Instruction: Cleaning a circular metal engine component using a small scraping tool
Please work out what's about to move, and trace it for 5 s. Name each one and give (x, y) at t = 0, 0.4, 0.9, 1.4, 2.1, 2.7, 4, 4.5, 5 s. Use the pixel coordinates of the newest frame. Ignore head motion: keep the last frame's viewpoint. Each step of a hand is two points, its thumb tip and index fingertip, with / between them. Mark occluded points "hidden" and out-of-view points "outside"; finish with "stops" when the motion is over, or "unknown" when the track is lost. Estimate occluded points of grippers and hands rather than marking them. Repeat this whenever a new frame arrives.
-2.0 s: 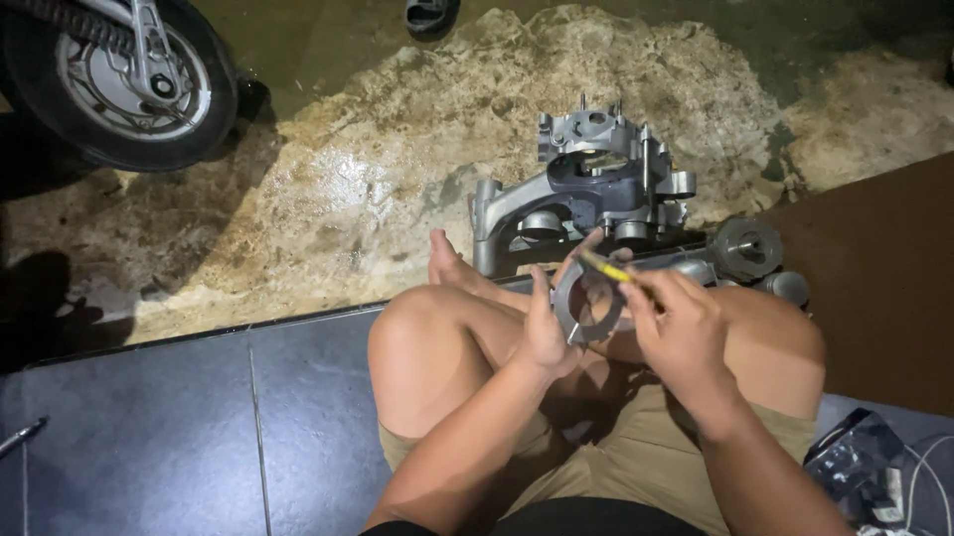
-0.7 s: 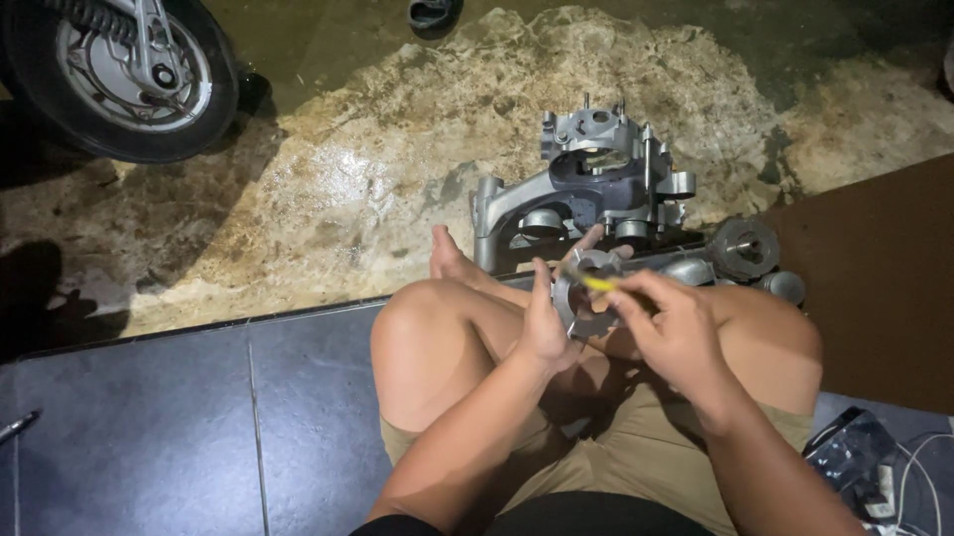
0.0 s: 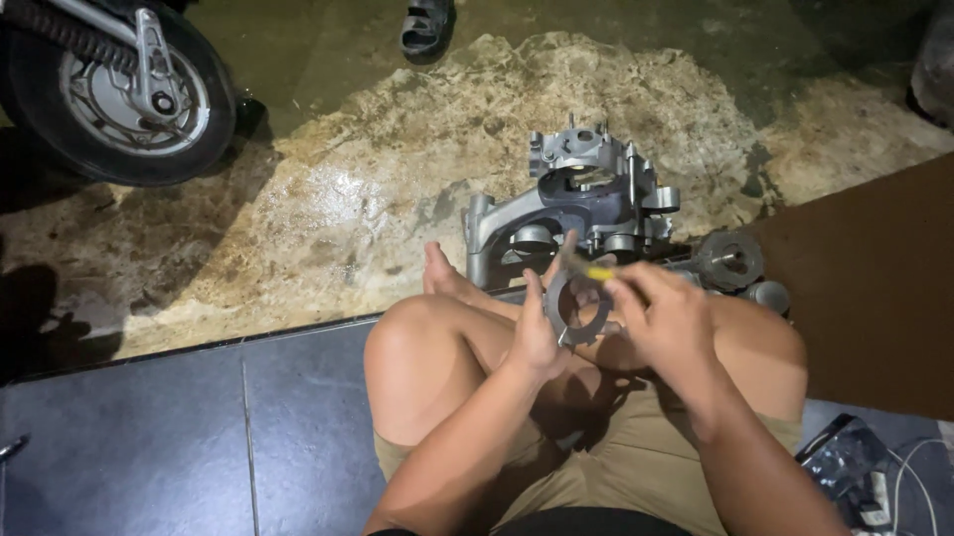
small yellow-handled wire brush: (610, 277) (598, 284) (606, 273) (589, 280) (655, 252) (646, 299) (598, 298) (589, 308) (579, 308)
left hand: (526, 262)/(570, 232) (520, 271)/(578, 242) (530, 273)/(579, 246) (516, 277)/(576, 241) (532, 282)/(585, 249) (528, 276)/(585, 249) (515, 268)/(588, 244) (515, 271)/(591, 244) (517, 269)/(584, 252)
right hand: (611, 288)/(616, 283) (598, 295)/(598, 289) (608, 279)/(609, 275) (583, 291)/(590, 289) (661, 258)/(659, 253) (615, 306)/(628, 283) (605, 315)/(600, 308) (601, 330)/(596, 316) (585, 323)/(581, 309)

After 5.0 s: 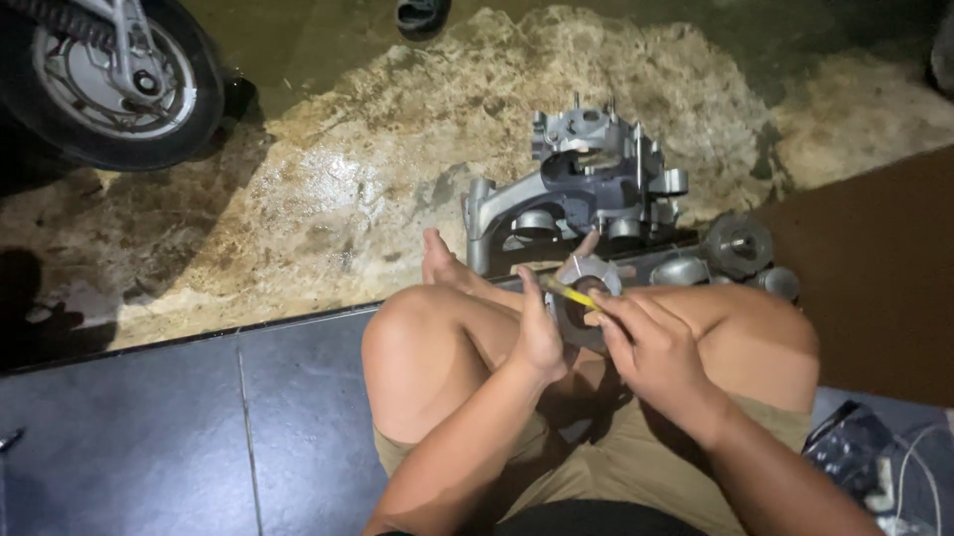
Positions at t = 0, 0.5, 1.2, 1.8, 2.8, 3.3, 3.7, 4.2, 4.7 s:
small yellow-handled wire brush: (586, 301) (586, 309) (588, 301) (737, 256) (592, 313) (617, 286) (595, 321) (623, 289) (608, 313)
left hand: (520, 260)/(591, 241) (514, 264)/(595, 233) (512, 265)/(584, 228) (531, 278)/(595, 238) (554, 270)/(591, 232) (565, 278)/(605, 244) stops
right hand: (593, 317)/(588, 302) (589, 321)/(588, 310) (588, 316)/(588, 306) (743, 274)/(750, 252) (602, 327)/(595, 317) (619, 313)/(613, 303) (608, 330)/(599, 321) (636, 307)/(633, 295) (621, 326)/(607, 314)

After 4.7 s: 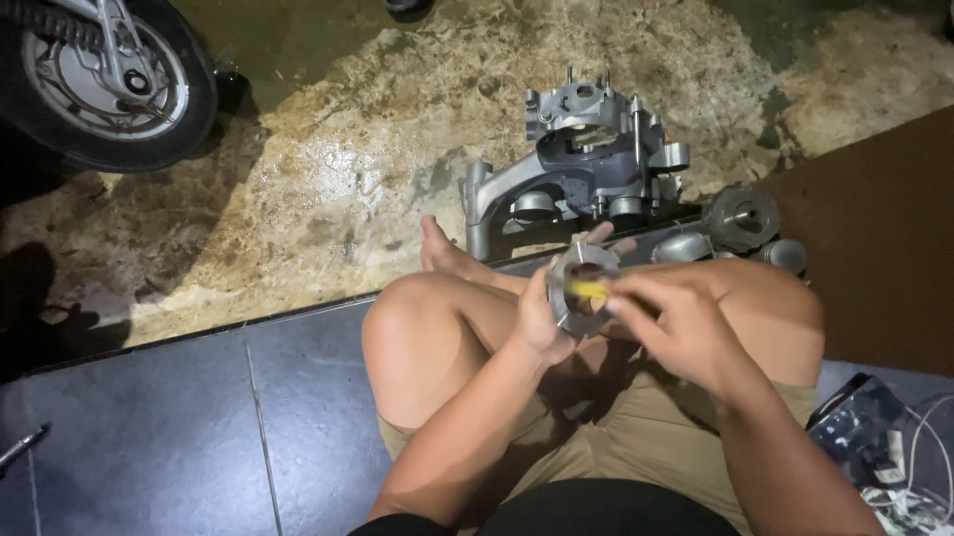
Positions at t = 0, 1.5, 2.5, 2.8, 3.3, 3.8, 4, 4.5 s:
small yellow-handled wire brush: (602, 292) (591, 283) (587, 292) (588, 300) (595, 296) (602, 300) (623, 272) (639, 268)
left hand: (558, 255)/(605, 224) (557, 249)/(600, 229) (557, 255)/(601, 231) (563, 256)/(609, 227) (559, 256)/(608, 244) (570, 266)/(617, 251) stops
right hand: (615, 304)/(601, 293) (599, 293)/(590, 285) (599, 306)/(594, 298) (600, 309)/(590, 301) (604, 312)/(602, 303) (613, 315)/(612, 306) (637, 291)/(636, 279) (648, 282)/(649, 273)

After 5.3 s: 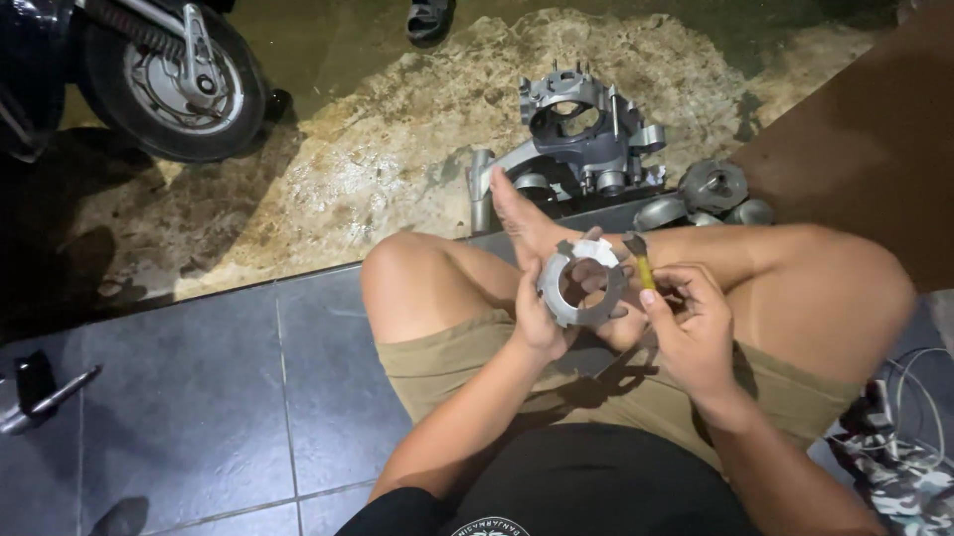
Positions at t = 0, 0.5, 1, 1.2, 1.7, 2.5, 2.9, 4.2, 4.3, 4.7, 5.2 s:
round metal ring plate: (580, 283) (566, 309) (500, 318) (516, 264) (565, 248) (557, 247) (560, 255) (556, 256) (556, 260) (550, 265) (555, 275)
small yellow-handled wire brush: (644, 271) (574, 332) (509, 342) (526, 284) (565, 257) (576, 232) (576, 234) (567, 246) (565, 237) (569, 253) (570, 245)
left hand: (530, 247)/(597, 235) (555, 296)/(557, 292) (486, 311)/(490, 303) (505, 250)/(505, 244) (555, 244)/(556, 241) (527, 225)/(564, 217) (529, 235)/(569, 236) (537, 231)/(560, 236) (536, 232)/(559, 238) (531, 234)/(557, 237) (533, 232)/(564, 244)
right hand: (651, 288)/(656, 274) (624, 248)/(631, 233) (541, 317)/(554, 311) (529, 339)/(536, 325) (569, 268)/(567, 251) (588, 246)/(576, 217) (590, 247)/(574, 221) (578, 260)/(568, 243) (573, 248)/(562, 232) (577, 264)/(567, 249) (582, 257)/(571, 247)

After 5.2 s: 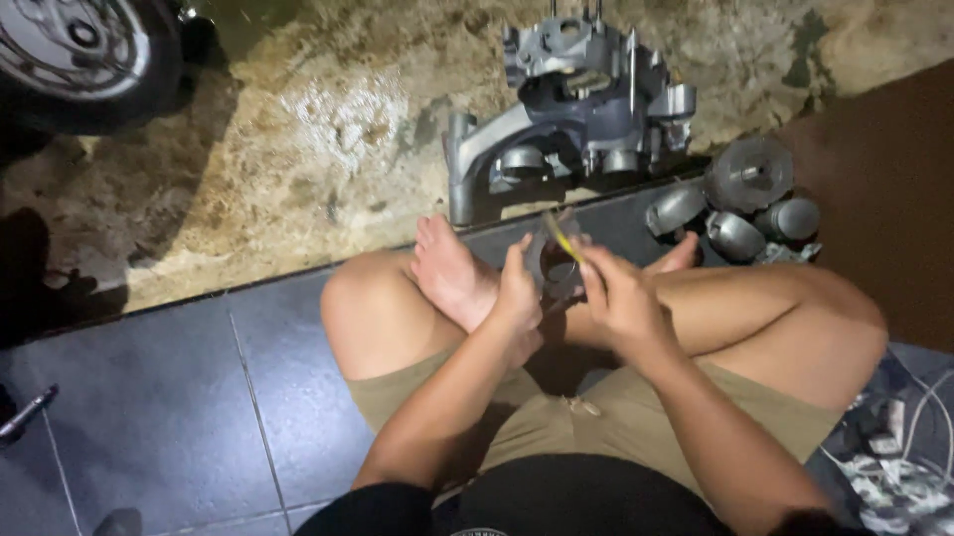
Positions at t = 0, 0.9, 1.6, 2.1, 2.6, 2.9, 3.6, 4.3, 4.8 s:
small yellow-handled wire brush: (571, 250) (577, 263) (587, 244) (575, 243) (568, 256) (573, 236) (567, 248) (579, 226) (622, 232)
left hand: (532, 218)/(569, 229) (527, 237)/(546, 248) (526, 253)/(544, 258) (538, 230)/(562, 244) (531, 237)/(556, 253) (537, 232)/(569, 253) (538, 233)/(562, 236) (537, 230)/(561, 242) (520, 240)/(555, 190)
right hand: (585, 267)/(572, 253) (584, 284)/(580, 269) (596, 259)/(586, 244) (584, 261)/(580, 255) (577, 277)/(570, 263) (576, 270)/(573, 257) (573, 273)/(568, 262) (586, 247)/(586, 246) (605, 246)/(621, 213)

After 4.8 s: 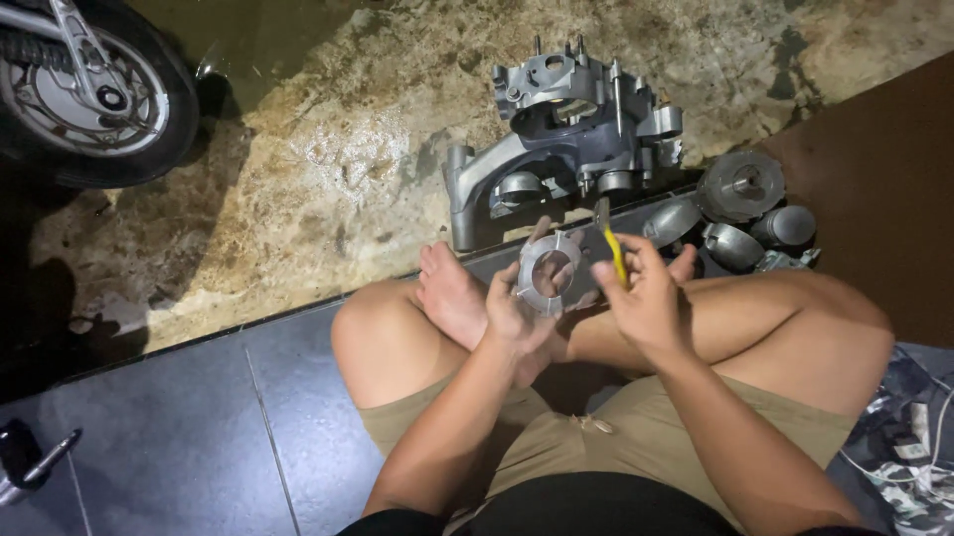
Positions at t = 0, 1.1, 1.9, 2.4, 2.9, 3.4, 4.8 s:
round metal ring plate: (552, 272) (549, 282) stops
small yellow-handled wire brush: (616, 252) (556, 293) (537, 307) (541, 306) (557, 285) (569, 276) (571, 279)
left hand: (516, 265)/(547, 216) (520, 262)/(558, 227) (519, 267)/(563, 236) (522, 272)/(566, 237) (528, 263)/(562, 234) (533, 256)/(569, 240) (529, 247)/(573, 241)
right hand: (600, 266)/(613, 234) (564, 313)/(552, 295) (545, 321)/(529, 310) (547, 320)/(541, 309) (558, 301)/(561, 285) (567, 286)/(574, 277) (578, 300)/(578, 287)

